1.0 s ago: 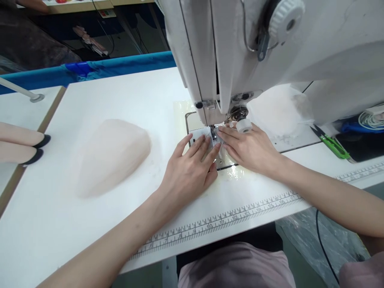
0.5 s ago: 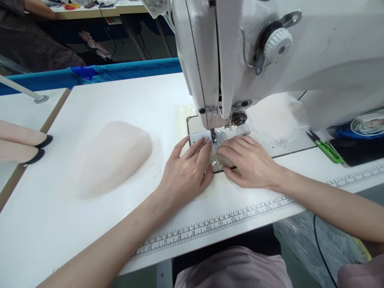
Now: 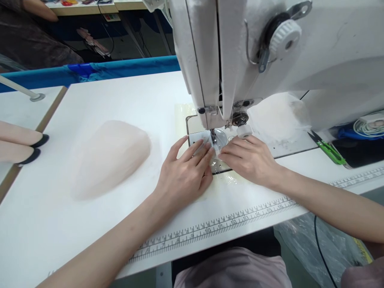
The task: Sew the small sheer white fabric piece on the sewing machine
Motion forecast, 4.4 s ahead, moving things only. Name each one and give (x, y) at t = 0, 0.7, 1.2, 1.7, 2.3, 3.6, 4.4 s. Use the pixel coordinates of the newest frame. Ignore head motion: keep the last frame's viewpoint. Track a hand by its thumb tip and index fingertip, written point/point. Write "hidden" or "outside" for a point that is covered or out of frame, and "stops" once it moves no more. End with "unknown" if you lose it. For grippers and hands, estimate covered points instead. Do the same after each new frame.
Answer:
small sheer white fabric piece: (216, 149) (216, 147) (214, 144) (214, 143) (211, 144) (155, 224) (14, 260)
left hand: (209, 165)/(216, 151) (209, 163)/(217, 149) (208, 160)/(216, 146) (208, 160)/(216, 147) (208, 153)/(214, 137) (166, 233)/(142, 257) (37, 185)/(67, 190)
right hand: (228, 152)/(223, 157) (227, 150)/(222, 155) (225, 147)/(221, 151) (220, 157)/(222, 155) (221, 153)/(219, 146) (196, 180)/(196, 182) (108, 189)/(87, 182)

